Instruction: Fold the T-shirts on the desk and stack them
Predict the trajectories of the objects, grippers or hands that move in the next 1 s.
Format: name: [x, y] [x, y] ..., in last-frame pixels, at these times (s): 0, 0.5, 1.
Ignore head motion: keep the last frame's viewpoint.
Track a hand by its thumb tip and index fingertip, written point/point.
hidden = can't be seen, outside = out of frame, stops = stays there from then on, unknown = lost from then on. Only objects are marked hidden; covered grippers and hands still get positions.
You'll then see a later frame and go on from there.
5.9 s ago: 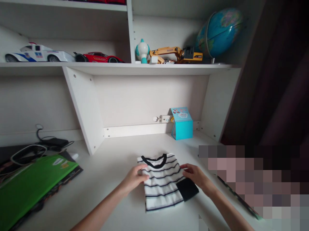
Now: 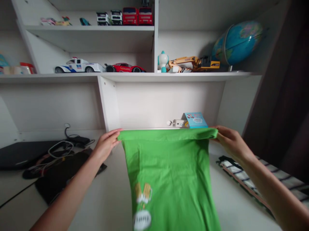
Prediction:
green T-shirt: [170, 183] [163, 173] [166, 185]
left hand: [120, 133]/[121, 130] [115, 195]/[121, 188] [148, 160]/[147, 153]

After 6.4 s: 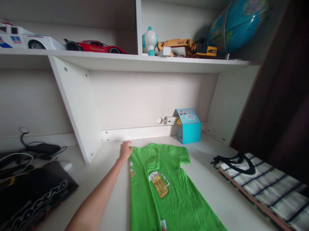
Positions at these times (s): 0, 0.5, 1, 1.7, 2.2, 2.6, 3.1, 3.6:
green T-shirt: [167, 189] [165, 191] [170, 193] [156, 199] [158, 198] [156, 196] stops
left hand: [134, 147]/[135, 144] [151, 161]/[148, 152] unknown

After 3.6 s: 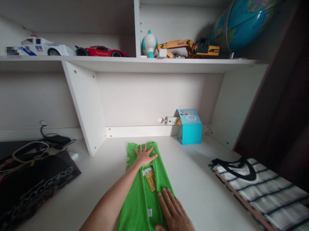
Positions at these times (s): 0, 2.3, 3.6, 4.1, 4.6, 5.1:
green T-shirt: [146, 189] outside [150, 146] [152, 185] [150, 190] [150, 190]
left hand: [158, 156]/[153, 147] outside [128, 139]/[134, 129] outside/[167, 201] [142, 187]/[143, 172] [135, 185]/[132, 173]
right hand: [158, 229]/[159, 196] outside [170, 151]/[171, 146] [170, 175]/[164, 170] [161, 204]/[158, 194] [170, 192]/[172, 179]

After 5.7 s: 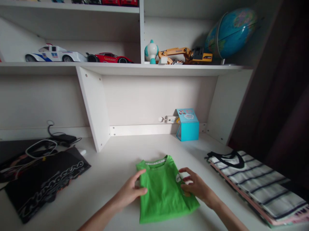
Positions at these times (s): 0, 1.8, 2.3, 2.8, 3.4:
green T-shirt: [164, 189] [220, 162] stops
black T-shirt with white lettering: [46, 181] [46, 181] [50, 182] [48, 182] [144, 181]
left hand: [149, 191]/[145, 169] [103, 169]/[105, 165] [35, 172]/[33, 177] [61, 152]/[67, 155] [153, 195]/[162, 177]

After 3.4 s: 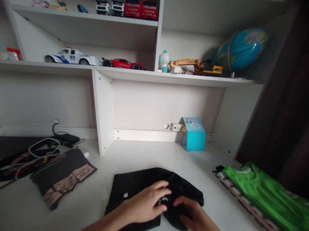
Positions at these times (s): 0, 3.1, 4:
black T-shirt with white lettering: [152, 192] [159, 187] [157, 186]
left hand: [164, 210]/[173, 191] outside/[129, 219] [138, 157]/[136, 151]
right hand: [184, 221]/[174, 207] [205, 180]/[196, 178] [219, 203]/[215, 200]

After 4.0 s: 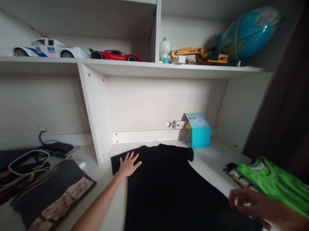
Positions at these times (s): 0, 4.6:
black T-shirt with white lettering: [167, 192] [170, 199]
left hand: [142, 162]/[139, 154] [139, 152]/[137, 148]
right hand: [242, 209]/[235, 206] [154, 148]/[156, 146]

